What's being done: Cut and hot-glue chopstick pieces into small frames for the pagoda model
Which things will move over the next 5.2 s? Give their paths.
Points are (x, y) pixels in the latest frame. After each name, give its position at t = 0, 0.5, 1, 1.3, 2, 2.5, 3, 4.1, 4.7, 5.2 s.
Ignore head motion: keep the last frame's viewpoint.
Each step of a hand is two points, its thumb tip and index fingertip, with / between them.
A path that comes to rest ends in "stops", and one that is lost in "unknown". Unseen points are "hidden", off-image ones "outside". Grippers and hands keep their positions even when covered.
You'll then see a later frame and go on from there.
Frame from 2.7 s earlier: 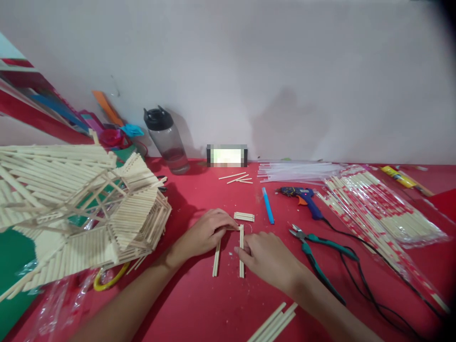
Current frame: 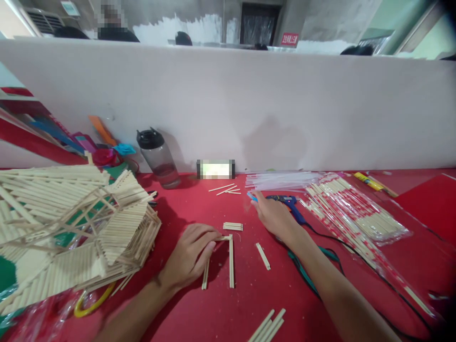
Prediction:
blue pen: (255, 199) (254, 201) (255, 202) (254, 202) (263, 206) (250, 225) (250, 219) (241, 219) stops
clear pen cap: (250, 195) (250, 198) (252, 200) (253, 201) (252, 207) stops
left hand: (212, 244)/(222, 239) (225, 264)/(235, 247) (226, 262)/(235, 246) stops
right hand: (256, 203)/(256, 197) (256, 205)/(259, 207) (257, 205)/(261, 206) (258, 206)/(260, 207) (266, 216)/(252, 216) (243, 224)/(235, 215) (237, 230)/(239, 232) (233, 225)/(235, 234) stops

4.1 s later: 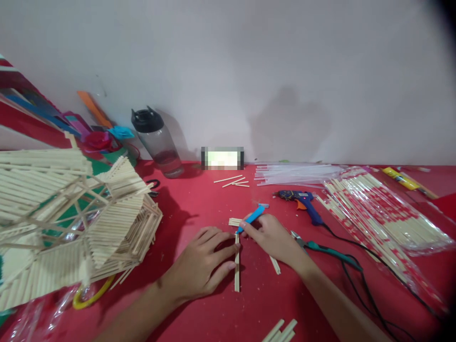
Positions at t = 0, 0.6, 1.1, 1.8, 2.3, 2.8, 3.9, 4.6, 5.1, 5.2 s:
left hand: (233, 265)/(242, 250) (233, 264)/(243, 250) (234, 265)/(242, 250) (247, 305)/(242, 250) stops

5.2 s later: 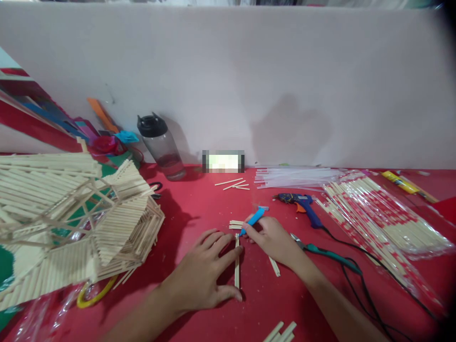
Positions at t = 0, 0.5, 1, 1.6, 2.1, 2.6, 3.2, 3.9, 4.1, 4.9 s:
blue pen: (253, 220) (253, 221) (276, 222) (279, 229) (298, 225) (374, 242) (341, 233) (373, 267) (378, 277) (356, 324)
clear pen cap: (265, 207) (265, 207) (265, 207) (265, 207) (265, 207) (265, 207) (270, 208) (279, 225) (278, 231) (265, 243)
left hand: (246, 305)/(245, 250) (247, 306)/(244, 251) (247, 303)/(247, 252) (252, 304)/(250, 273) (249, 285)/(252, 268) (277, 269)/(289, 264) (271, 210)/(267, 209) (275, 228)/(276, 226) (274, 232)/(275, 230) (266, 243)/(267, 232)
right hand: (243, 225)/(245, 234) (244, 225)/(244, 233) (273, 219)/(257, 215) (273, 224)/(261, 225) (278, 218)/(270, 216) (311, 217)/(303, 211) (302, 216)/(294, 212) (303, 225)/(291, 223) (298, 228)/(285, 226) (287, 228)/(270, 231)

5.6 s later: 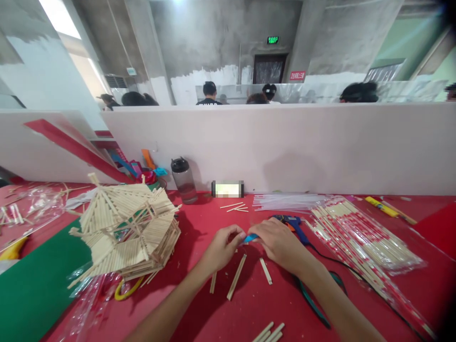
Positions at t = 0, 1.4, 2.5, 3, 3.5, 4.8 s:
blue pen: (251, 238) (258, 226) (252, 228) stops
clear pen cap: (244, 242) (246, 209) (245, 220) hidden hidden hidden
green-handled cutting pliers: (308, 283) (308, 283) (298, 271) (264, 245) (257, 227) (249, 239)
long double chopstick piece: (237, 276) (237, 276) (238, 245) (226, 236) stops
left hand: (248, 237)/(245, 244) (235, 240)/(235, 243) (245, 240)/(243, 238) (235, 227)/(236, 226) (239, 226)/(237, 226) (237, 225)/(234, 229)
right hand: (256, 238)/(250, 238) (266, 229)/(267, 230) (297, 274)/(299, 258) (263, 238)/(257, 240) (256, 235)/(249, 224) (248, 232)/(244, 241)

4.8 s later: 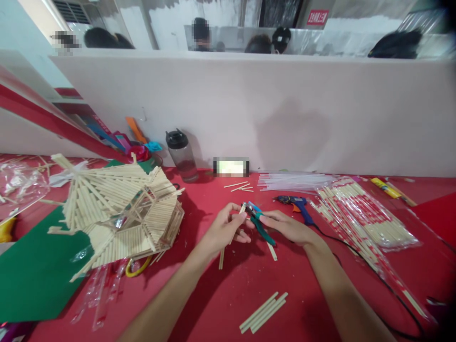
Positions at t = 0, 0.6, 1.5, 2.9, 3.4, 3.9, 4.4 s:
green-handled cutting pliers: (260, 225) (260, 224) (260, 216) (265, 214) stops
left hand: (250, 212)/(245, 215) (249, 212)/(244, 215) (246, 212)/(244, 212) (243, 211)/(246, 205) stops
right hand: (260, 218)/(253, 225) (258, 221)/(251, 224) (253, 219)/(244, 207) (258, 221)/(251, 195) stops

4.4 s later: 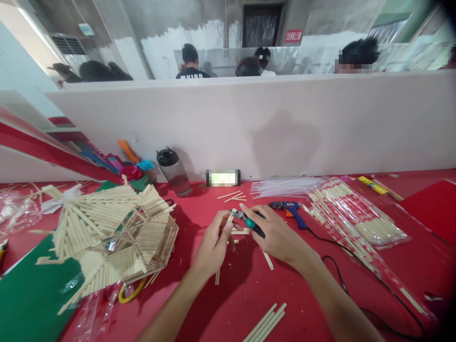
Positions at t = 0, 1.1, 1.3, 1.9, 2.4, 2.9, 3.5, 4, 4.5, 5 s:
green-handled cutting pliers: (251, 223) (260, 239) (271, 253) (272, 262) (250, 290) (234, 294) (226, 299) (227, 288) (230, 302) (230, 304)
long double chopstick piece: (228, 227) (234, 235) (246, 245) (248, 252) (231, 255) hidden hidden (241, 235) hidden hidden
left hand: (232, 223)/(235, 219) (241, 232)/(244, 231) (253, 244)/(256, 245) (256, 251)/(255, 258) (239, 244)/(238, 246) (247, 238)/(248, 248) (248, 238)/(247, 249) (240, 231)/(240, 241) (247, 239)/(245, 250) (256, 251)/(252, 259)
right hand: (253, 229)/(239, 206) (256, 243)/(252, 231) (267, 258)/(265, 242) (271, 266)/(267, 270) (254, 264)/(240, 288) (248, 265)/(227, 278) (240, 264)/(218, 281) (238, 261)/(220, 274) (240, 275)/(221, 291) (243, 272)/(223, 296)

